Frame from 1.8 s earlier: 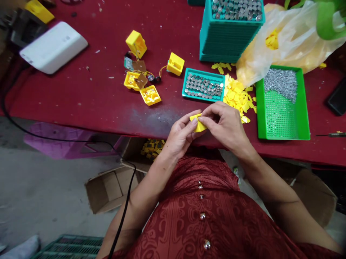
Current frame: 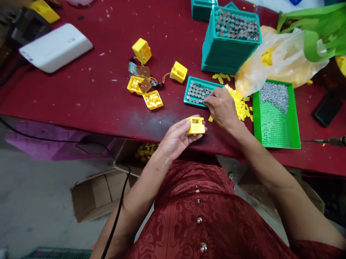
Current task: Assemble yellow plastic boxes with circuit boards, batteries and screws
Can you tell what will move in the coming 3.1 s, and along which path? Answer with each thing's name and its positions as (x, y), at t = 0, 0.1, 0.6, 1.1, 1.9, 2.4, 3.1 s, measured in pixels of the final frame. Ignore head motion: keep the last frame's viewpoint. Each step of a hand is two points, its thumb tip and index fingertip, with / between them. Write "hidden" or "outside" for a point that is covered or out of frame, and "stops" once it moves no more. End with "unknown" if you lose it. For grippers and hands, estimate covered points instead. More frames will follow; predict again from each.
yellow plastic box: (196, 126) (196, 125) (196, 124) (200, 127) (208, 134) (196, 125) (200, 128)
small yellow battery cover: hidden hidden hidden hidden (214, 118) (209, 117) (205, 128)
left hand: (194, 120)/(200, 117) (195, 120)/(200, 116) (197, 121)/(198, 114) (201, 125)/(204, 117) (217, 134)/(214, 129) (203, 123)/(199, 116) (207, 133)/(202, 116)
right hand: (205, 100)/(205, 105) (206, 100)/(205, 105) (198, 121)/(199, 123) (198, 126)/(209, 122) (217, 130)/(217, 134) (212, 116)/(207, 120) (207, 127)/(208, 128)

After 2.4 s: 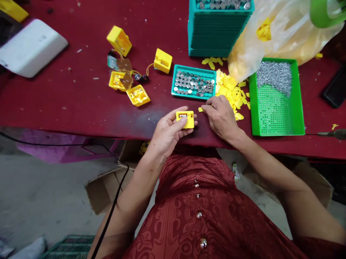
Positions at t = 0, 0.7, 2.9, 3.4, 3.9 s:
yellow plastic box: (185, 119) (190, 122) (210, 128) (226, 131) (231, 132)
grey electric screwdriver: (338, 134) (338, 134) (338, 134) outside outside
small yellow battery cover: (201, 109) (193, 122) (212, 127) (231, 129) (236, 129)
left hand: (191, 117)/(189, 108) (197, 126)/(192, 108) (222, 132)/(212, 118) (239, 132)/(227, 121) (242, 133)/(232, 123)
right hand: (204, 107)/(200, 112) (196, 121)/(197, 121) (232, 151)/(236, 136) outside outside

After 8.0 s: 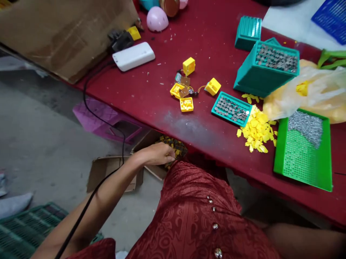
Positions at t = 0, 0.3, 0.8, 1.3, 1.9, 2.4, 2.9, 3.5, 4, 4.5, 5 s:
yellow plastic box: (213, 87) (213, 87) (209, 92) (208, 115) (206, 133) (206, 140) (213, 142) (212, 139) (218, 140) (221, 144) (222, 145)
small circuit board with wired speaker: hidden hidden (204, 104) (218, 123) (217, 125) (212, 130) (217, 130) (212, 128) (214, 128) (219, 129) (221, 130)
left hand: (173, 158)/(175, 161) (187, 125)/(190, 127) (191, 89)/(198, 82) (212, 112)/(218, 108) (210, 127)/(210, 128) (206, 128)/(205, 132) (210, 135)/(218, 137) (209, 133)/(217, 135) (216, 136)/(221, 135) (226, 143)/(228, 140) (237, 148)/(231, 141)

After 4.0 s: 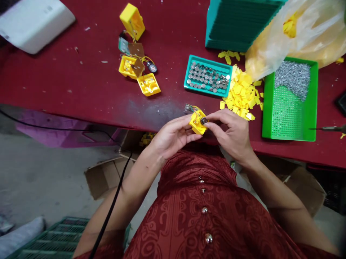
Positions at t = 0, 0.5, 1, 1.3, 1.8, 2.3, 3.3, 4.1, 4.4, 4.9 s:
yellow plastic box: (198, 122) (203, 125) (204, 127) (203, 134) (189, 150) (184, 141) (189, 144) (191, 141) (193, 143) (207, 128)
small circuit board with wired speaker: (190, 109) (196, 109) (198, 110) (201, 115) (207, 118) (194, 127) (194, 156) (190, 143) (193, 144) (207, 128)
grey electric screwdriver: (338, 129) (338, 129) (338, 129) (338, 129) (338, 129) (338, 129) (338, 129) (338, 129) outside outside
left hand: (194, 118)/(200, 115) (206, 124)/(209, 119) (220, 128)/(213, 120) (217, 137)/(215, 127) (201, 153)/(212, 142) (194, 135)/(197, 132) (195, 150)/(197, 136) (200, 150)/(204, 133) (200, 144)/(204, 132) (212, 129)/(212, 118)
right hand: (205, 123)/(202, 122) (210, 125)/(206, 130) (232, 122)/(227, 116) (226, 121)/(222, 116) (202, 122)/(197, 119) (200, 131)/(192, 127) (203, 155)/(195, 157) (197, 143)/(194, 144) (202, 139)/(193, 140) unknown

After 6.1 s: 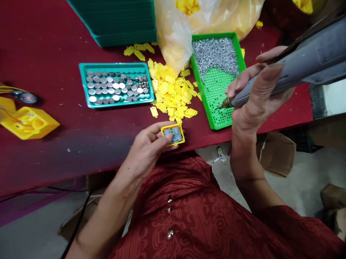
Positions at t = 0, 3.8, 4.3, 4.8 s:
yellow plastic box: (173, 135) (119, 154) (108, 145) (104, 147)
grey electric screwdriver: (292, 70) (267, 140) stops
left hand: (181, 133)/(176, 125) (119, 153)/(125, 134) (102, 139)/(110, 132) (98, 143)/(108, 134)
right hand: (276, 58)/(260, 59) (132, 112)/(135, 113) (142, 92)/(144, 97) (135, 91)/(136, 98)

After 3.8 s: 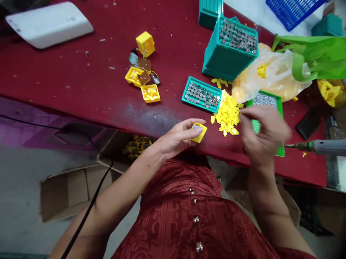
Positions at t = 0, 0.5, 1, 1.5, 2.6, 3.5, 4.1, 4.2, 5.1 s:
yellow plastic box: (198, 132) (187, 124) (185, 125) (185, 124) (185, 126) (185, 126) (185, 128) (186, 129) (196, 132)
left hand: (207, 131)/(205, 123) (187, 119)/(193, 118) (186, 120)/(191, 118) (189, 122)/(190, 115) (188, 124)/(189, 118) (190, 127)/(188, 117) (190, 130)/(188, 117) (190, 132)/(189, 119) (202, 132)/(201, 126)
right hand: (229, 114)/(222, 115) (210, 104)/(205, 107) (208, 102)/(204, 106) (187, 122)/(184, 122) (205, 102)/(200, 103) (186, 122)/(186, 123) (187, 126)/(192, 126) (186, 127)/(195, 124) (205, 132)/(205, 134)

